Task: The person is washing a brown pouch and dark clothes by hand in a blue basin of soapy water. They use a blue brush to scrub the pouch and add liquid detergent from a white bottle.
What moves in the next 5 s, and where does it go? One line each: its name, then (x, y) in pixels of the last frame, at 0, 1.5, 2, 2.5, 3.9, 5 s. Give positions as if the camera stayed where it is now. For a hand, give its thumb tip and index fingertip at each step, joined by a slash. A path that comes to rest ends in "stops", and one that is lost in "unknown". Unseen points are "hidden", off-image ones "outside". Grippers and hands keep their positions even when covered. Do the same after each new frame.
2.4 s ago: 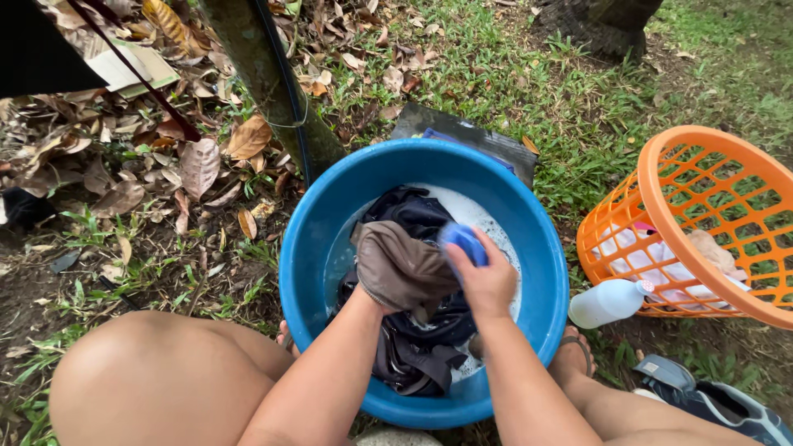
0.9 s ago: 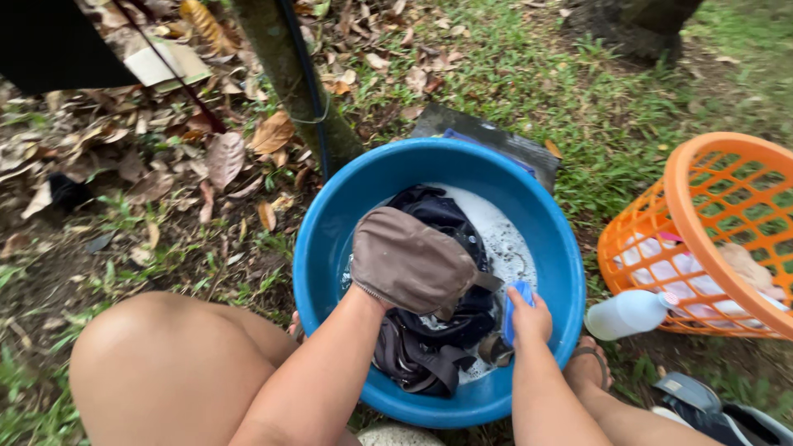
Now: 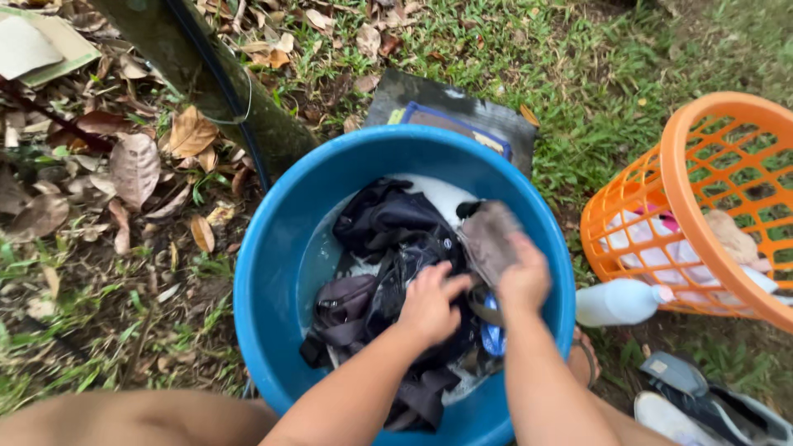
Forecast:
brown pouch with strap: (492, 242) (533, 197) (449, 222) (447, 124) (363, 253) (361, 247)
left hand: (456, 319)/(464, 285) (497, 236)/(392, 182) (430, 185)/(441, 178) (375, 123)/(414, 107) (361, 283)/(359, 273) (420, 305)/(416, 298)
right hand: (513, 266)/(512, 239) (612, 255)/(651, 160) (478, 299)/(494, 254) (462, 297)/(465, 296) (484, 301)/(493, 297) (468, 245)/(460, 221)

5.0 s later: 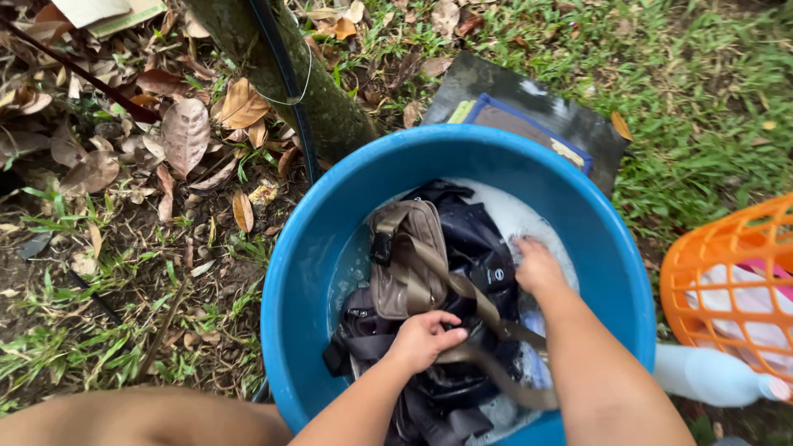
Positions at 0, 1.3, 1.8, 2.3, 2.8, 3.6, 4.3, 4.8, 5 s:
brown pouch with strap: (408, 258) (405, 240) (411, 250) (386, 269) (426, 285) (422, 290) (329, 261) (378, 305) (387, 305)
left hand: (464, 337)/(459, 325) (421, 280)/(414, 270) (406, 235)/(402, 227) (416, 221)/(424, 233) (474, 274)/(493, 289) (450, 298)/(457, 308) (370, 235)/(381, 235) (460, 293)/(477, 293) (466, 289)/(479, 295)
right hand: (525, 269)/(520, 240) (417, 304)/(420, 272) (428, 318)/(432, 300) (526, 298)/(526, 279) (453, 276)/(487, 276) (469, 347)/(461, 302) (615, 375)/(602, 358) (545, 382)/(523, 387) (505, 400)/(483, 395)

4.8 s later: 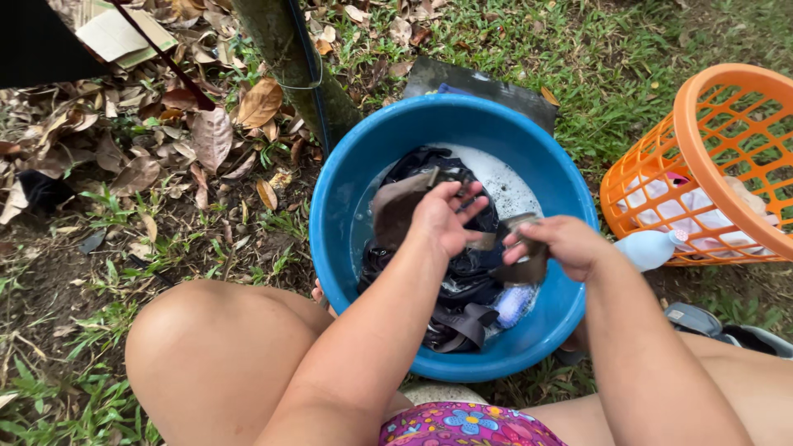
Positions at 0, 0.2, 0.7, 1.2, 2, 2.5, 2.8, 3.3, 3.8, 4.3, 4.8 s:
brown pouch with strap: (401, 208) (407, 208) (370, 201) (378, 208) (360, 219) (358, 219) (357, 215) (397, 208) (393, 222) (390, 221) (384, 222)
left hand: (456, 184)/(467, 183) (459, 185)/(468, 187) (377, 159)/(381, 157) (342, 162)/(349, 159) (403, 228)/(401, 228) (401, 224)/(399, 224) (405, 210)/(404, 212) (465, 239)/(460, 242) (436, 250)/(439, 256) (447, 259)/(443, 267) (448, 256)/(446, 263)
right hand: (521, 227)/(509, 239) (499, 249)/(484, 253) (559, 255)/(542, 255) (583, 254)/(568, 248) (516, 269)/(519, 256) (521, 284)/(517, 266) (559, 256)/(541, 243) (515, 253)/(502, 238) (475, 263)/(473, 266) (484, 278)/(473, 269) (469, 259)/(469, 266)

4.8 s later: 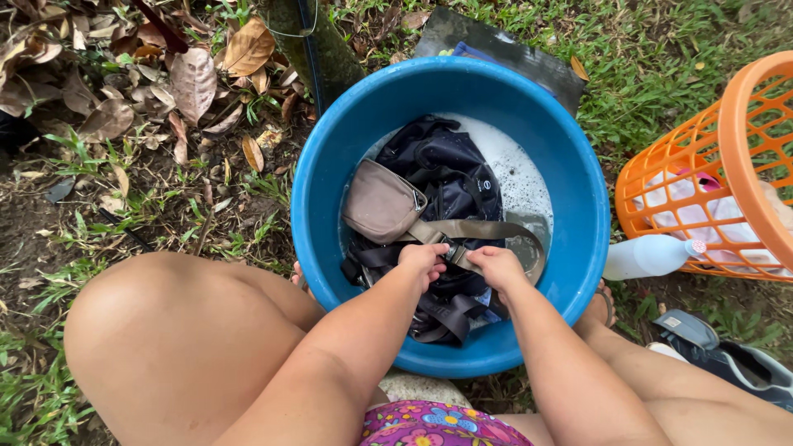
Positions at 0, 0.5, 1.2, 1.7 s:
right hand: (468, 252)/(467, 259) (461, 249)/(462, 256) (458, 256)/(456, 252) (445, 259)/(441, 249)

